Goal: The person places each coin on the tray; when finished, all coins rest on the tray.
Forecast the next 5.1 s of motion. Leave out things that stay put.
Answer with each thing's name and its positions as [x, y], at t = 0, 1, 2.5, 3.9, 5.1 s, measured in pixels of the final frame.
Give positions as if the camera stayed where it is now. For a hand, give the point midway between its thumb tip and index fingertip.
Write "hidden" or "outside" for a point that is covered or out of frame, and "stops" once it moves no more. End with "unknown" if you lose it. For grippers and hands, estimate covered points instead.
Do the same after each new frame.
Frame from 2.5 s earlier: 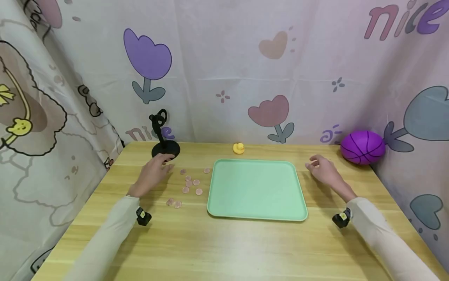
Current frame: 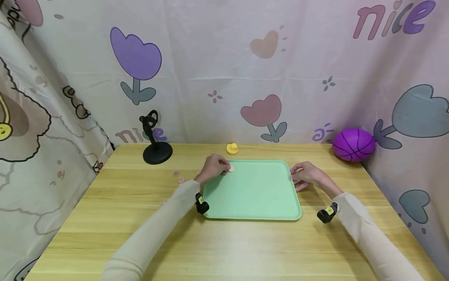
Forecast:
pink coin: [176, 173] hidden [185, 164] [222, 168] [222, 168]
left hand: [226, 168] [203, 152] [179, 161] [218, 166] [196, 169]

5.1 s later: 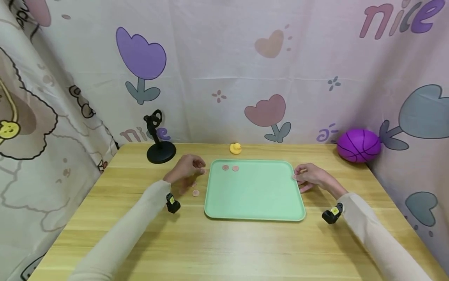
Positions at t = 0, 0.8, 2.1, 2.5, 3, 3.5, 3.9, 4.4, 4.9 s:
pink coin: [203, 170] [204, 172] [233, 175] stops
pink coin: [184, 179] [184, 179] [184, 179] [184, 179] [184, 179] [184, 179] [184, 179] [183, 178] [202, 174]
left hand: [200, 169] [198, 173] [228, 175] [228, 176] [221, 170] [185, 171] [180, 180] [178, 178] [196, 170]

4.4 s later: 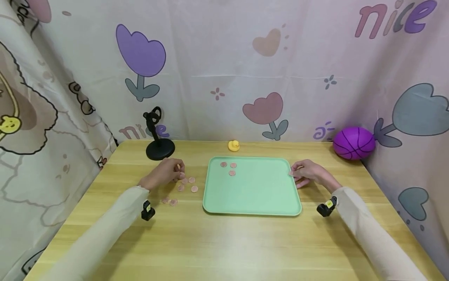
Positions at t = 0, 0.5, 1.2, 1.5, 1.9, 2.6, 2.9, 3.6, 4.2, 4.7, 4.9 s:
pink coin: [182, 175] [201, 170] [221, 170] stops
pink coin: [192, 180] [192, 180] [192, 180] [192, 180] [192, 180] [192, 180] [192, 180] [192, 180] [193, 177] [207, 170] [216, 172]
left hand: [177, 175] [195, 167] [219, 170] [220, 171] [221, 171] [200, 160] [188, 165] [188, 178] [188, 177] [202, 171] [210, 172]

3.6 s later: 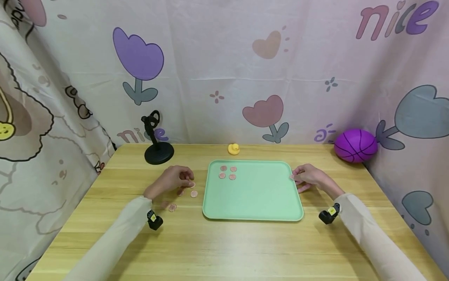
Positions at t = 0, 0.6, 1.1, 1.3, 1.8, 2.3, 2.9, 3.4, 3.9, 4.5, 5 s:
pink coin: [192, 184] [192, 181] [207, 174] [215, 176] [230, 182] stops
pink coin: [165, 205] [165, 205] [165, 205] [165, 205] [165, 205] [165, 205] [165, 205] [165, 205] [166, 197] [169, 192] [171, 190]
left hand: [187, 183] [187, 182] [202, 175] [210, 176] [225, 185] [224, 185] [223, 177] [170, 195] [163, 195] [165, 192] [167, 190]

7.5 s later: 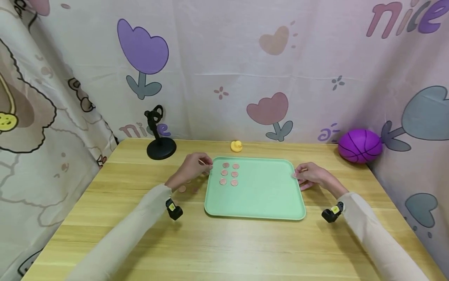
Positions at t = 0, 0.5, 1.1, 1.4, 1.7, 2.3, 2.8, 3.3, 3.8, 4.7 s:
pink coin: [174, 203] [174, 203] [175, 192] [174, 191] [174, 187] [207, 183] [228, 189] [232, 189] stops
left hand: [207, 167] [185, 180] [172, 191] [170, 191] [169, 187] [200, 184] [222, 191] [226, 192] [227, 194] [220, 182]

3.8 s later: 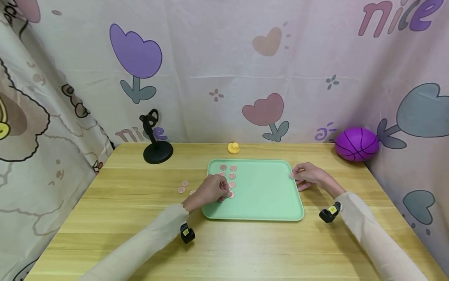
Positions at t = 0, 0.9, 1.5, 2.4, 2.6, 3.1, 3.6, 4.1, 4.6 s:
pink coin: [184, 183] [184, 183] [185, 184] [185, 184] [185, 184] [189, 178] [210, 183] [219, 191] [220, 193]
left hand: [224, 196] [217, 184] [185, 177] [179, 185] [179, 184] [182, 177] [204, 182] [215, 191] [216, 193]

